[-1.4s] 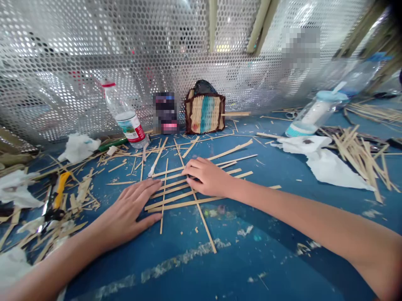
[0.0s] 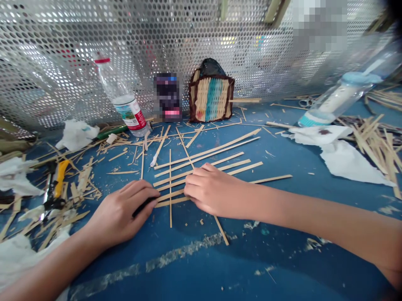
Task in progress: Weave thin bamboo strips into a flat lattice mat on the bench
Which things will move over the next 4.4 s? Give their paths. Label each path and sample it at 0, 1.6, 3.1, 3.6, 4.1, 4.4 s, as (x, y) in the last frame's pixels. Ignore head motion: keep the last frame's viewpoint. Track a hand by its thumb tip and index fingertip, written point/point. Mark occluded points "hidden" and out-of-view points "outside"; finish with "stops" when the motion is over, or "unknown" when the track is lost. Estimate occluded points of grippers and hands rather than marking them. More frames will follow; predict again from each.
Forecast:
long thin bamboo strip: (201, 186) (197, 173) (211, 180) stops
short thin bamboo strip: (170, 187) (173, 187) (180, 185) stops
left hand: (154, 202)/(161, 196) (158, 198)/(163, 175) (157, 168)/(162, 145) unknown
right hand: (191, 196)/(192, 197) (175, 235)/(172, 217) (195, 180)/(193, 157) stops

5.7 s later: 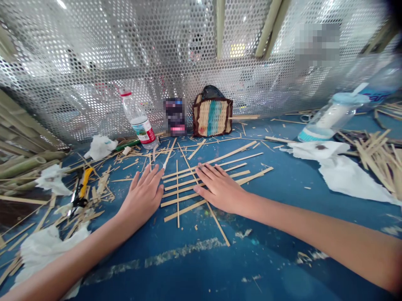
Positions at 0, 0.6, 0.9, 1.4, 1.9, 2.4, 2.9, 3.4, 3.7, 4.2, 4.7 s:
left hand: (160, 184)/(163, 171) (163, 187)/(164, 170) (165, 192)/(167, 174) (163, 195)/(165, 179) (167, 199)/(172, 182) (167, 197)/(172, 187) (171, 200)/(175, 187) (175, 202)/(177, 185) (174, 200)/(175, 184) (167, 194)/(167, 192) (167, 195)/(169, 190)
right hand: (193, 189)/(193, 169) (196, 183)/(197, 161) (198, 186)/(196, 164) (199, 186)/(198, 165) (200, 186)/(199, 166) (209, 170)/(203, 168) (210, 170)/(204, 170) (207, 177)/(206, 179) (207, 174)/(207, 177) (205, 187)/(205, 190) (213, 179)/(209, 185)

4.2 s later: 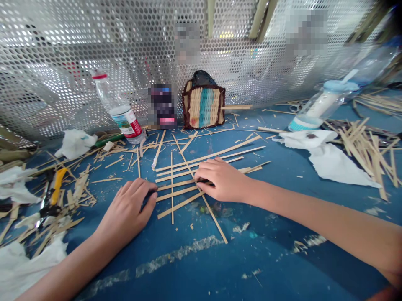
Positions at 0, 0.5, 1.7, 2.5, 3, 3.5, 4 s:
left hand: (158, 194)/(158, 191) (157, 194)/(159, 189) (164, 203)/(160, 203) (177, 224)/(182, 212) (155, 203)/(155, 191) (157, 197)/(155, 186) (173, 200)/(162, 169)
right hand: (199, 183)/(199, 185) (207, 174)/(203, 180) (204, 186)/(205, 189) (206, 187)/(205, 187) (204, 182)/(201, 181) (190, 191)/(183, 166) (190, 190)/(183, 168)

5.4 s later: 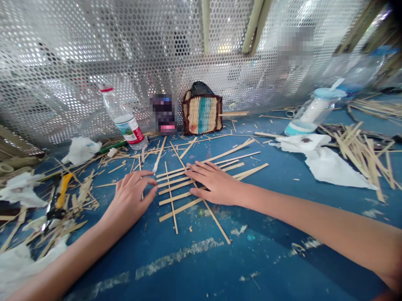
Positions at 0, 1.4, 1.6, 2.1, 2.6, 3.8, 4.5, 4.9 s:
narrow bamboo strip: (140, 166) (140, 166) (140, 166) (140, 166) (140, 166) (140, 166) (142, 179) (141, 180)
left hand: (157, 187)/(156, 187) (174, 206)/(170, 183) (174, 206)/(169, 181) (172, 206)/(169, 185) (164, 204)/(157, 176) (160, 196)/(157, 177) (154, 187)/(155, 187) (166, 203)/(166, 179)
right hand: (189, 192)/(183, 173) (190, 192)/(183, 179) (190, 192)/(183, 179) (190, 190)/(183, 180) (191, 190)/(183, 179) (191, 191)/(184, 177) (198, 189)/(185, 174) (196, 193)/(185, 176)

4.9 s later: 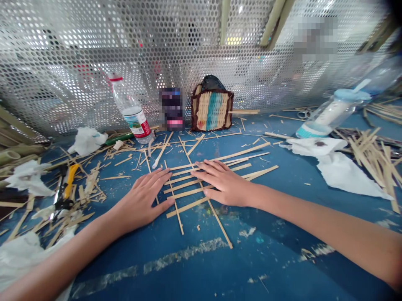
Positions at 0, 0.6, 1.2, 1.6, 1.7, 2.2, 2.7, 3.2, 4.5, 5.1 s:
long thin bamboo strip: (203, 188) (203, 188) (197, 190) (195, 192) (193, 192) (189, 193) (185, 196) (180, 197) stops
shorter flat bamboo strip: (207, 179) (207, 179) (207, 179) (207, 179) (207, 179) (203, 179) (201, 180) stops
left hand: (173, 199)/(173, 175) (170, 194)/(168, 176) (180, 207)/(170, 170) (180, 207)/(171, 169) (179, 205)/(169, 169) (176, 199)/(165, 169) (175, 201)/(168, 171) (176, 202)/(169, 173) (175, 193)/(168, 169) (174, 189)/(168, 170)
right hand: (204, 191)/(192, 172) (201, 193)/(191, 174) (198, 194)/(189, 175) (197, 196)/(186, 175) (195, 197)/(184, 175) (192, 199)/(180, 177) (186, 201)/(178, 176) (178, 203)/(173, 179) (179, 202)/(175, 179) (177, 199)/(174, 179)

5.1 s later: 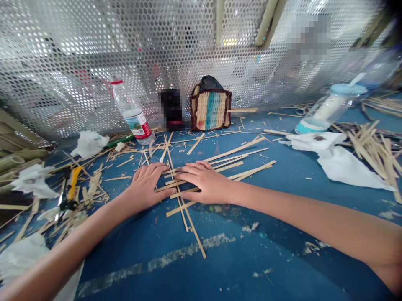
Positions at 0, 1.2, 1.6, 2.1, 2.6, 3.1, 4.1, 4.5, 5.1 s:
shorter flat bamboo strip: (200, 177) (201, 176) (201, 176) (207, 175) stops
left hand: (176, 188)/(170, 169) (174, 191)/(167, 182) (165, 191)/(155, 193) (171, 190)/(164, 190) (171, 189)/(167, 189) (170, 192)/(170, 192) (165, 195)/(172, 191) (164, 196)/(172, 192) (166, 195)/(173, 187)
right hand: (180, 197)/(175, 178) (187, 191)/(179, 180) (197, 188)/(194, 189) (193, 189)/(188, 184) (192, 189)/(187, 188) (193, 187)/(187, 188) unknown

